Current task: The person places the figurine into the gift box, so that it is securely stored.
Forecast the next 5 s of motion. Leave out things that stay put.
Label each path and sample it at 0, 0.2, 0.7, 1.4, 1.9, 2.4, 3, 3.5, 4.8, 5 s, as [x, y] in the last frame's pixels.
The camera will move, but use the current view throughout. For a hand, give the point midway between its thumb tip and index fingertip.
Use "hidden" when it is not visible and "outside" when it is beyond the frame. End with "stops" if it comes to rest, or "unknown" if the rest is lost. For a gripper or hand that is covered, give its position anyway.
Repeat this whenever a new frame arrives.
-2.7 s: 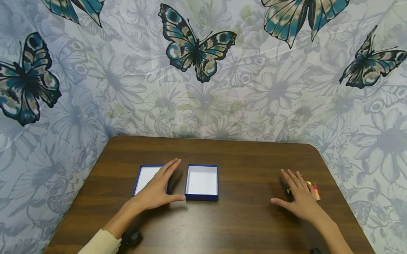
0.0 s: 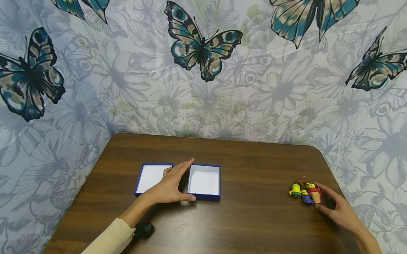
red and tan ice cream cone figurine: [314, 193] [314, 194] [315, 192] [321, 193] [320, 192] [318, 190] [315, 188] [309, 185] [298, 181] [295, 181]
right hand: [309, 193] [309, 194] [310, 195] [315, 195] [315, 196] [314, 192] [307, 187] [302, 186] [294, 184] [292, 183]

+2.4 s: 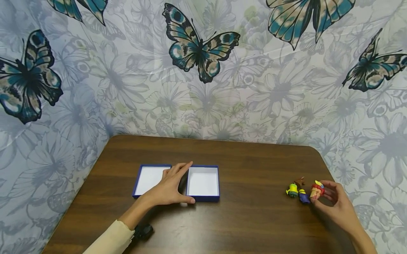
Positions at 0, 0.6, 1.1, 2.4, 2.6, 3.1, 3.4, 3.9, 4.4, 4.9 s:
red and tan ice cream cone figurine: [317, 190] [313, 188] [308, 185] [297, 182] [294, 181] [286, 181] [281, 180] [275, 181] [266, 183] [261, 183]
right hand: [312, 192] [305, 187] [301, 186] [293, 184] [291, 184] [283, 182] [277, 182] [271, 183] [263, 184] [257, 184]

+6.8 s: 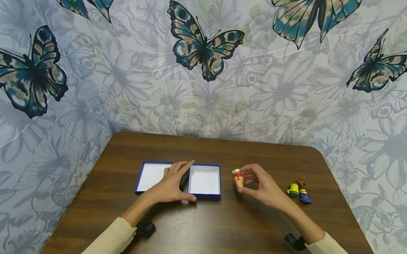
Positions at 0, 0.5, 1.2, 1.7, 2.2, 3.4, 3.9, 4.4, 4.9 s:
red and tan ice cream cone figurine: [238, 178] [231, 178] [220, 180] [215, 178] [210, 178] [203, 180] [201, 181] [200, 182] [200, 184]
right hand: [234, 180] [226, 180] [215, 182] [210, 180] [206, 180] [199, 182] [197, 182] [195, 183] [196, 185]

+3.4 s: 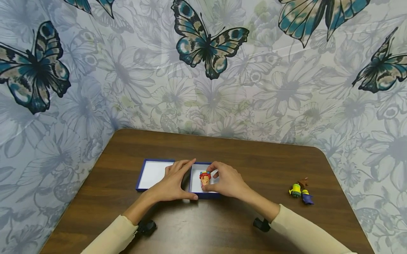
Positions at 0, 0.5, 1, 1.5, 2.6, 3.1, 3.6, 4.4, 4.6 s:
red and tan ice cream cone figurine: [205, 179] [203, 180] [202, 180] [201, 183] [196, 185] stops
right hand: [200, 180] [198, 181] [197, 182] [197, 184] [194, 185] [195, 183] [201, 181] [223, 174] [235, 173]

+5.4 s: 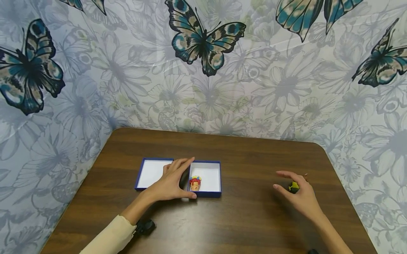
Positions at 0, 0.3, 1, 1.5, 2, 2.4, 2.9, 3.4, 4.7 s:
yellow minion figurine with green overalls: [294, 187] [294, 187] [294, 187] [295, 186] [295, 186] [295, 185] [294, 182] [293, 180] [278, 179]
right hand: [270, 180] [280, 184] [286, 186] [287, 186] [288, 187] [286, 184] [286, 182] [286, 180] [273, 180]

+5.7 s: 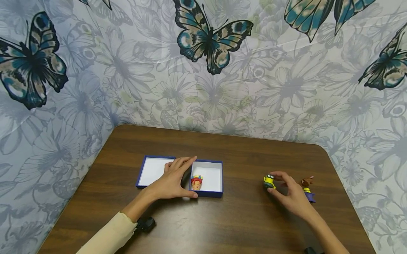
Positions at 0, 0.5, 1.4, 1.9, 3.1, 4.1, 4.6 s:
yellow minion figurine with green overalls: [269, 181] [263, 181] [256, 176] [248, 176] [229, 179] [222, 180] [221, 182]
right hand: [264, 181] [257, 181] [251, 176] [243, 176] [224, 179] [216, 180] [216, 182]

